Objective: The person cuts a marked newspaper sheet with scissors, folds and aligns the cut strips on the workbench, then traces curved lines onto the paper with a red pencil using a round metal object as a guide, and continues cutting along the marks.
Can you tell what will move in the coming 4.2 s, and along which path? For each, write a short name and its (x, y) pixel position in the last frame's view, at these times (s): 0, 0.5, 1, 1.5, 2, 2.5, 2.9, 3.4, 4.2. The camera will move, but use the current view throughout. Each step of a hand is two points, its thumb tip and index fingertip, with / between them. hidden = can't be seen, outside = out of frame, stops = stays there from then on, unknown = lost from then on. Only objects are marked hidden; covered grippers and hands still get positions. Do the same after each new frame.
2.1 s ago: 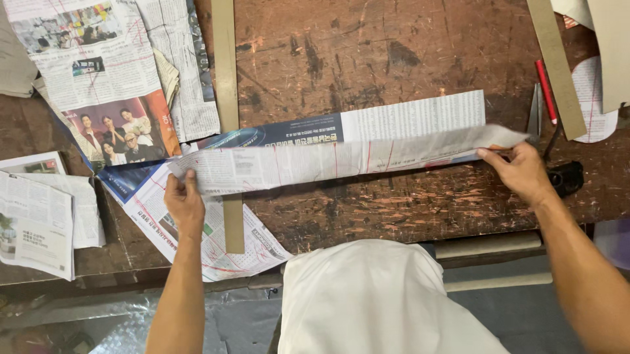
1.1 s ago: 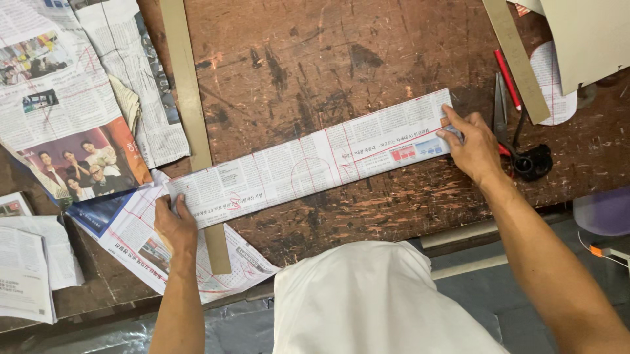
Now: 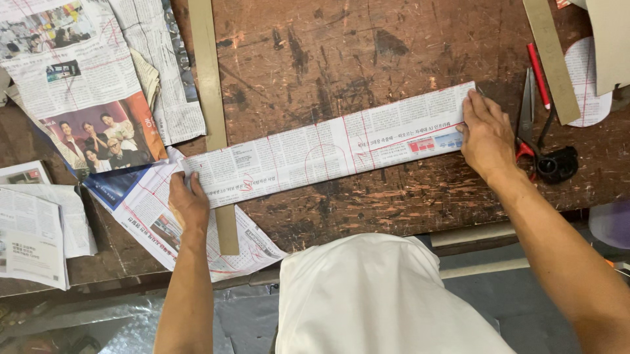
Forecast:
left hand: (195, 173)/(185, 173) (194, 173)/(185, 173) (195, 173)/(185, 172) (194, 174)/(181, 168) (192, 171)/(174, 167) (187, 173)/(177, 165) (185, 174)/(177, 164) (186, 174)/(183, 159) (191, 175)/(187, 160)
right hand: (464, 128)/(464, 99) (467, 130)/(454, 102) (429, 140)/(455, 100) (424, 145)/(455, 99) (420, 144)/(451, 94) (420, 143)/(449, 94) (417, 143)/(447, 94) (418, 146)/(434, 95) (420, 142)/(437, 96)

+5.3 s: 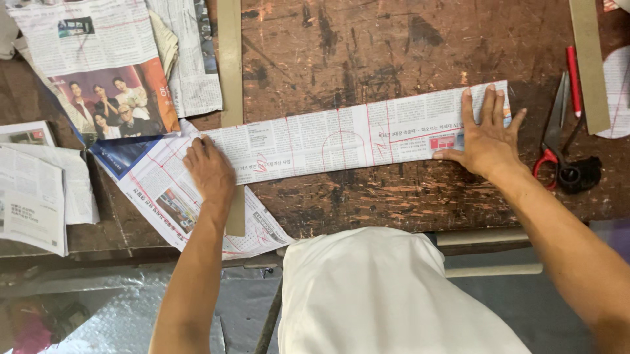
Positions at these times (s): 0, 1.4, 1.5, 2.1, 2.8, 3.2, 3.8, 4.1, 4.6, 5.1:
left hand: (219, 150)/(204, 135) (248, 138)/(233, 128) (249, 140)/(235, 130) (279, 145)/(259, 123) (278, 146)/(263, 123) (303, 141)/(290, 113) (402, 143)/(412, 112) (410, 145)/(413, 112) (410, 145)/(415, 112) (414, 144)/(419, 113)
right hand: (437, 155)/(471, 91) (452, 138)/(427, 111) (445, 134)/(426, 115) (412, 154)/(418, 109) (393, 173)/(418, 109) (395, 172)/(419, 109) (400, 167)/(419, 108) (397, 162)/(427, 100) (450, 140)/(482, 105) (465, 124)/(505, 92)

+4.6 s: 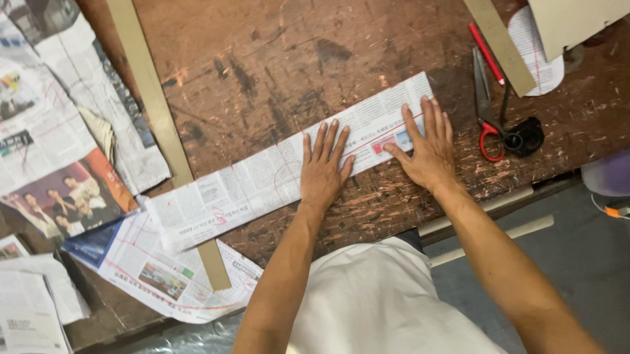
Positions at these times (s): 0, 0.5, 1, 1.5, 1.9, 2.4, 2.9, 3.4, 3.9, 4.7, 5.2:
red and black handled scissors: (487, 116) (487, 116) (487, 116) (487, 116) (501, 121) stops
round metal disc: (574, 59) (574, 59) (574, 59) (574, 59) (574, 59) (574, 59) (574, 59) (574, 59) (574, 59) (531, 97) (358, 169)
right hand: (387, 144)/(405, 102) (397, 124)/(421, 85) (401, 123)/(424, 85) (402, 149)/(439, 120) (451, 132)/(487, 107) (378, 131)/(380, 102) (401, 118)/(410, 85) (401, 121)/(409, 88) (465, 102)/(463, 77) (526, 116)/(533, 107) (355, 183)/(356, 170)

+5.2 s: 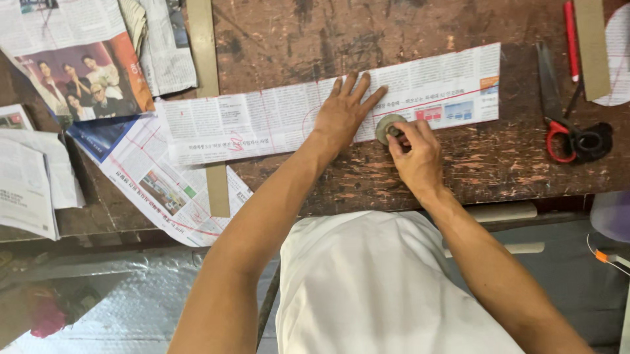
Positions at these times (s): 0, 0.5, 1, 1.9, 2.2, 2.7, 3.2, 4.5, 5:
red pencil: (572, 41) (572, 41) (572, 41) (572, 41) (570, 33) (526, 91) (424, 128) (442, 109) (431, 86)
left hand: (350, 124)/(384, 85) (347, 125)/(384, 85) (345, 125)/(385, 85) (345, 127)/(385, 85) (346, 129)/(386, 86) (345, 125)/(386, 85) (349, 124)/(392, 97) (381, 133)/(366, 101) (388, 125)/(371, 96)
right hand: (389, 139)/(395, 126) (389, 138)/(393, 124) (390, 141)/(396, 123) (520, 106)/(519, 96) (576, 62)/(584, 51) (492, 102)/(499, 96) (414, 130)/(411, 119) (430, 109)/(423, 102) (423, 96)/(412, 92)

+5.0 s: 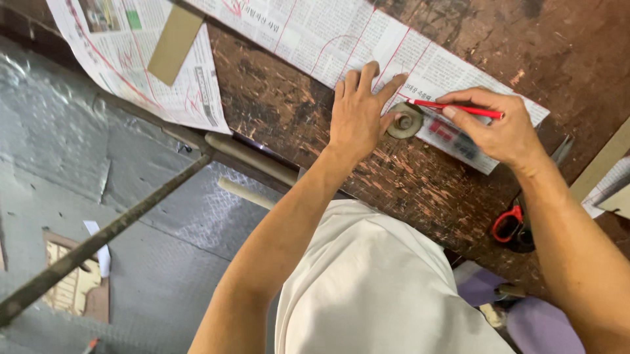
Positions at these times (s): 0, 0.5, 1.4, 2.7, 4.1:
red pencil: (455, 108) (444, 110) (439, 106) (438, 80) (436, 76)
left hand: (394, 116)/(404, 75) (398, 114)/(410, 70) (410, 137)/(410, 108) (403, 132)/(410, 104) (402, 132)/(408, 103)
right hand: (449, 114)/(443, 102) (424, 136)/(431, 109) (415, 136)/(422, 108) (433, 94)/(425, 84) (430, 92)/(421, 81)

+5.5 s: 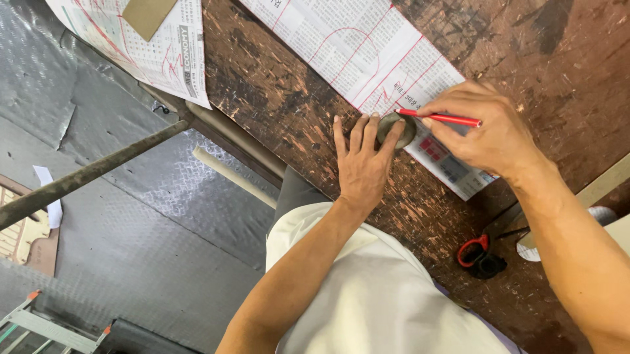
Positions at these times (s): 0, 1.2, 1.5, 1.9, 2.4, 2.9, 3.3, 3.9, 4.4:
round metal disc: (397, 130) (394, 129) (395, 129) (394, 128) (395, 129) (389, 154) (377, 162) (377, 162) hidden
red pencil: (439, 117) (428, 125) (420, 124) (427, 114) (409, 113) (518, 122) (433, 200) (384, 158) (371, 152)
left hand: (389, 149)/(400, 121) (387, 149)/(398, 121) (387, 149)/(396, 123) (387, 148)/(398, 119) (387, 149)/(395, 123) (385, 167)/(390, 147) (371, 152)/(397, 121) (349, 108)/(402, 101) (358, 101)/(401, 101)
right hand: (431, 124)/(426, 111) (418, 129)/(414, 118) (411, 129)/(406, 118) (417, 122)/(412, 111) (401, 123)/(395, 112) (507, 128)/(504, 109) (434, 184)/(431, 176) (382, 148)/(398, 138) (372, 142)/(387, 131)

